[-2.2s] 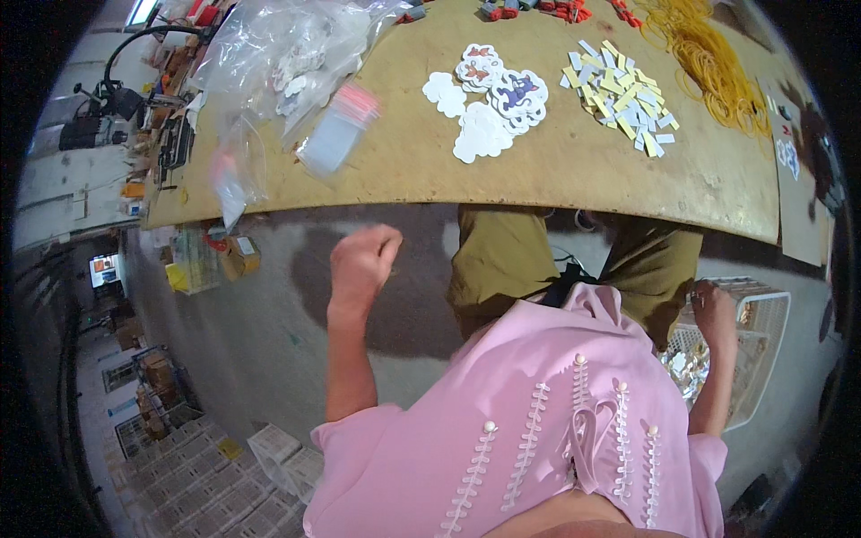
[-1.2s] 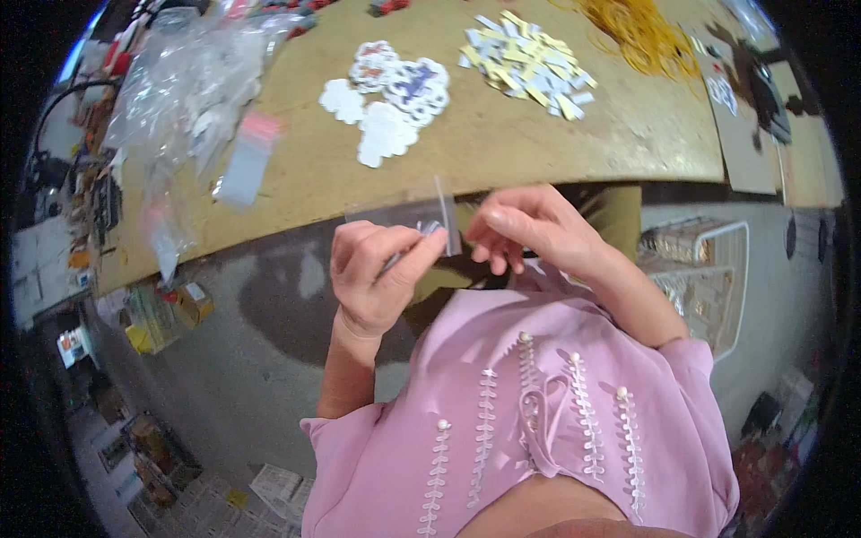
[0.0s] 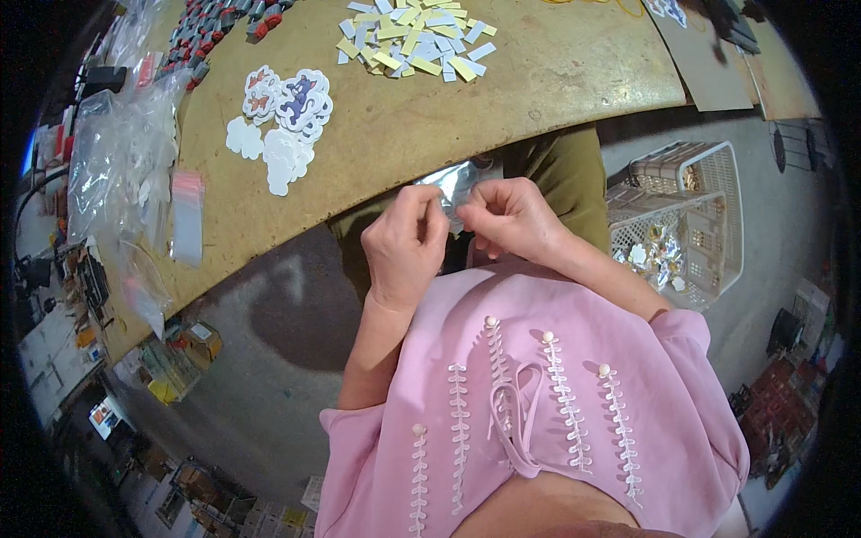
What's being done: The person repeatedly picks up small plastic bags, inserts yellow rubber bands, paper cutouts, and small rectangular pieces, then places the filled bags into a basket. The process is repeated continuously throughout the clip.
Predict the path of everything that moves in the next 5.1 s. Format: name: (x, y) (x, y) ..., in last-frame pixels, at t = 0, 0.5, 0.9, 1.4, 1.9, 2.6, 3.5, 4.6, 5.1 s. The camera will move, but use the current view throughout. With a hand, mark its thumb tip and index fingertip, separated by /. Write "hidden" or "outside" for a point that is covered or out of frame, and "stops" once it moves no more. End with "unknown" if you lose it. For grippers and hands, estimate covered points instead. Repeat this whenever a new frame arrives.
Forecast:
small clear zip bag: (455, 188) (433, 216) (427, 263) (441, 234) (465, 207) (458, 207) (456, 208) (436, 211) (433, 220)
purple cat paper cutout: (303, 100) (303, 100) (303, 100) (303, 100) (303, 100) (310, 107) (313, 100) (430, 212) (428, 220)
left hand: (437, 205)/(437, 198) (435, 244)/(426, 244) (418, 274)/(404, 272) (284, 138)/(280, 133) (258, 57)/(257, 55) (326, 125)/(303, 107) (305, 118)/(302, 107) (404, 223)/(408, 212) (408, 228)/(404, 216)
right hand: (458, 207)/(472, 228) (461, 233)/(447, 215) (452, 270)/(444, 263) (474, 245)/(461, 238) (492, 244)/(484, 224) (483, 240)/(471, 229) (481, 243)/(467, 231) (464, 244)/(448, 227) (462, 249)/(441, 225)

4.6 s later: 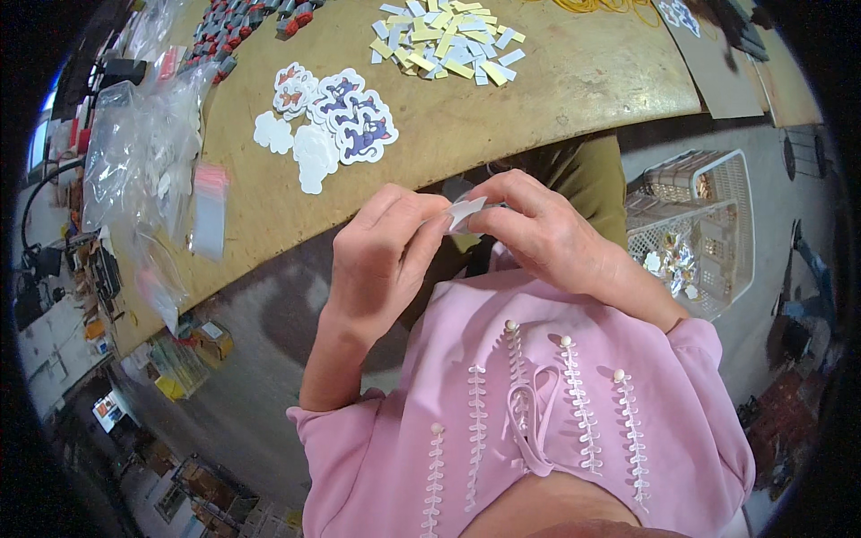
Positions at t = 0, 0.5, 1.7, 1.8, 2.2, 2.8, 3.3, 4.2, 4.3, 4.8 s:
small clear zip bag: (467, 210) (463, 219) (473, 243) (471, 244) (468, 242) (456, 207) (461, 213) (494, 198) (494, 196) (498, 189)
small white paper cutout: (313, 167) (313, 167) (313, 167) (312, 169) (293, 178) (446, 250) hidden hidden hidden hidden
left hand: (436, 220)/(440, 210) (439, 226)/(436, 214) (331, 185)/(317, 169) (321, 182)/(306, 166) (295, 178)/(292, 166) (439, 270)/(448, 231) (447, 240)/(455, 213) (472, 114)/(482, 95) (479, 87)/(491, 70) (486, 79)/(481, 67)
right hand: (493, 244)/(478, 226) (490, 248)/(471, 224) (506, 245)/(490, 234) (506, 246)/(490, 235) (503, 243)/(487, 236) (495, 251)/(480, 229) (490, 253)/(480, 230) (517, 241)/(515, 222) (517, 240)/(515, 221) (524, 232)/(523, 212)

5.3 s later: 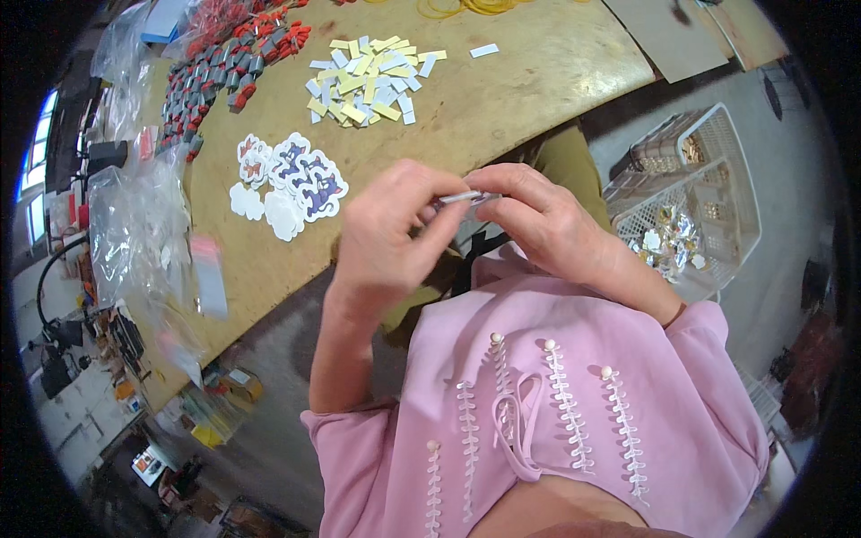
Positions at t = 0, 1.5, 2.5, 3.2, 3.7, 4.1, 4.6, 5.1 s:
small clear zip bag: (471, 215) (449, 226) (458, 233) (457, 228) (461, 223) (476, 212) (497, 208) (490, 214)
small grey and red part: hidden (201, 155) (457, 229) hidden hidden hidden hidden hidden
small red plastic piece: hidden hidden hidden hidden (292, 47) (297, 43) (381, 96) (504, 199)
left hand: (449, 197)/(449, 183) (211, 151)/(203, 144) (429, 251)/(430, 230) (406, 248)/(410, 234) (286, 59)/(285, 48) (293, 53)/(284, 38) (474, 197)/(486, 177) (454, 197)/(460, 183)
right hand: (494, 235)/(485, 210) (489, 248)/(475, 234) (498, 251)/(479, 234) (499, 264)/(490, 243) (501, 258)/(493, 236) (508, 255)/(503, 222) (518, 232)/(502, 215) (518, 255)/(520, 220)

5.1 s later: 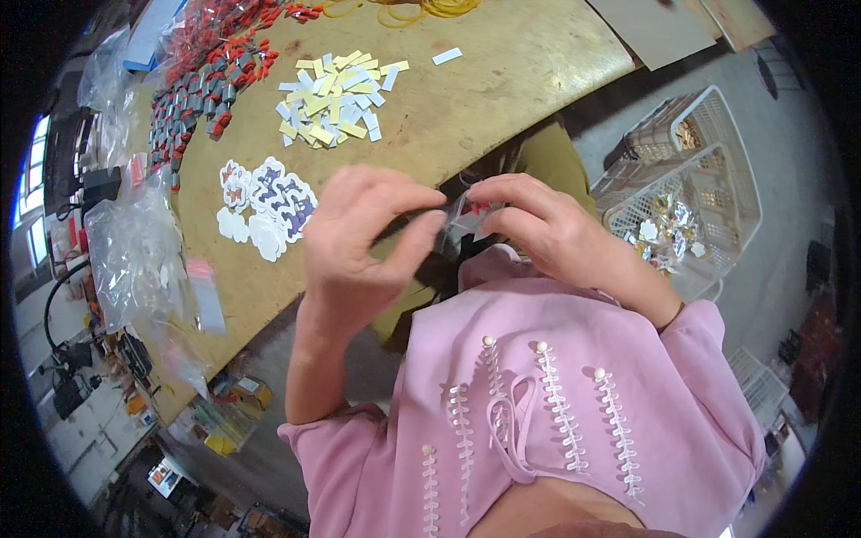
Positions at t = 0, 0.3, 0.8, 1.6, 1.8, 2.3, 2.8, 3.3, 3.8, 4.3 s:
small clear zip bag: (464, 223) (479, 220) (470, 204) (473, 205) (471, 204) (462, 211) (458, 215) (457, 213) (466, 213) (468, 227)
yellow rubber bands: hidden hidden hidden (396, 17) (401, 26) (435, 108) (428, 132) (421, 108) (420, 70) (365, 152)
left hand: (422, 211)/(424, 198) (458, 234)/(460, 205) (443, 38)/(447, 19) (379, 5)/(381, 1) (381, 31)/(387, 26) (400, 110)/(419, 115) (395, 127)/(412, 132) (412, 96)/(415, 81) (417, 47)/(412, 35) (348, 149)/(353, 119)
right hand: (495, 263)/(494, 228) (509, 260)/(508, 226) (497, 253)/(496, 226) (501, 241)/(495, 227) (501, 241)/(495, 228) (487, 268)/(486, 234) (484, 273)/(480, 238) (483, 274)/(475, 237) (487, 271)/(483, 236) (507, 255)/(497, 238)

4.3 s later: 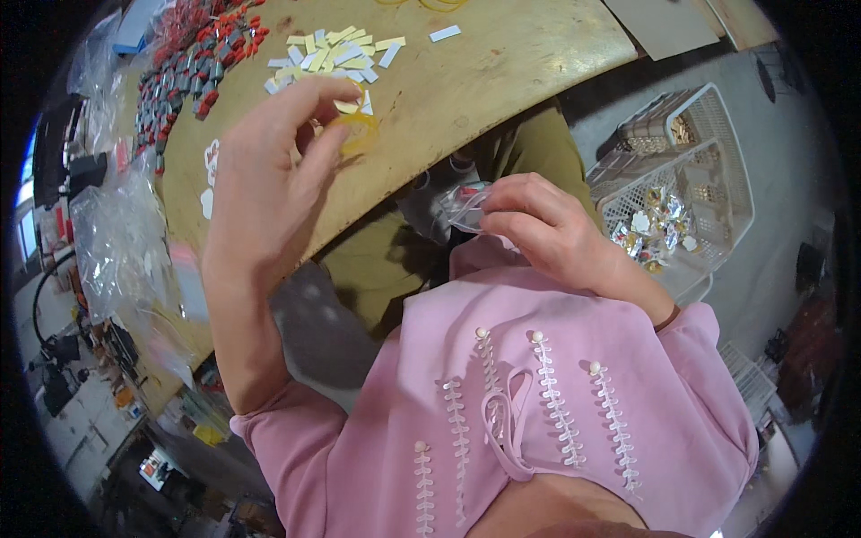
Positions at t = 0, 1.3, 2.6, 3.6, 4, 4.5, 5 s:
small clear zip bag: (460, 210) (433, 262) (448, 262) (460, 275) (443, 249) stops
small red plastic piece: (467, 192) hidden (439, 239) (447, 252) hidden hidden hidden
yellow rubber bands: (354, 129) (441, 260) (454, 249) (464, 265) (453, 261) (439, 255) hidden
left hand: (336, 125)/(342, 94) (426, 278)/(421, 272) (446, 292)/(426, 272) (452, 267)/(434, 229) (445, 256)/(441, 239) (417, 249)/(423, 240) (428, 246)/(421, 250)
right hand: (501, 239)/(491, 222) (463, 290)/(444, 277) (489, 289)/(484, 284) (504, 294)/(490, 295) (466, 243)/(451, 237) (457, 221)/(454, 218) (457, 222)/(455, 221)

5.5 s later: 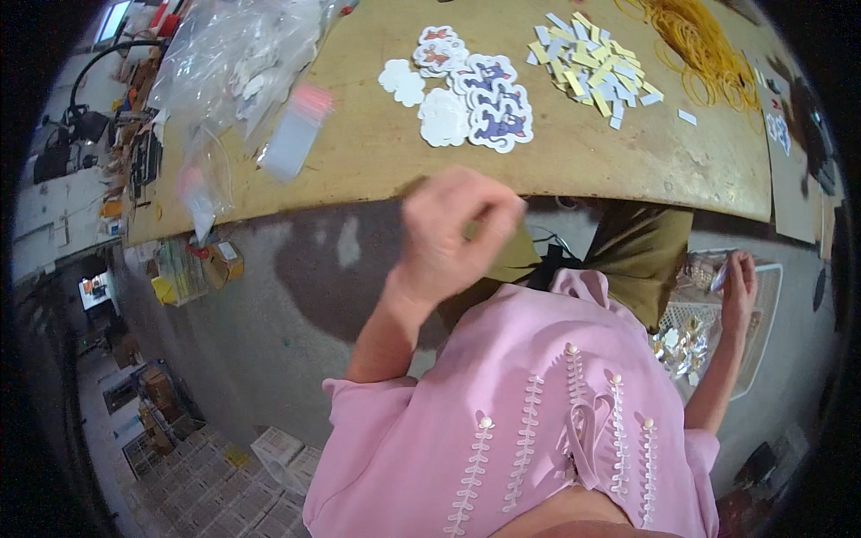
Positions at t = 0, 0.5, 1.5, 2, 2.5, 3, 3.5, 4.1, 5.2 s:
small clear zip bag: (296, 133) (302, 116) (547, 222) (577, 244) (574, 240) (554, 261) (554, 252) (561, 246) (570, 247)
purple cat paper cutout: (500, 125) (500, 125) (500, 125) (500, 125) (500, 125) (500, 125) (504, 125) (508, 152) (557, 234)
left hand: (504, 202)/(501, 204) (316, 128)/(305, 120) (524, 274)/(541, 265) (553, 251)/(554, 239) (537, 237)/(540, 235) (532, 278)/(534, 269) (492, 159)/(490, 112) (496, 195)/(499, 149) (527, 236)/(522, 229)
right hand: (730, 263)/(726, 257) (691, 316)/(693, 317) (560, 243)/(546, 261) (562, 231)/(564, 249) (560, 240)/(562, 265) (565, 279)/(561, 262) (568, 276)/(562, 264) (572, 276)/(561, 257) (570, 272)/(564, 250)

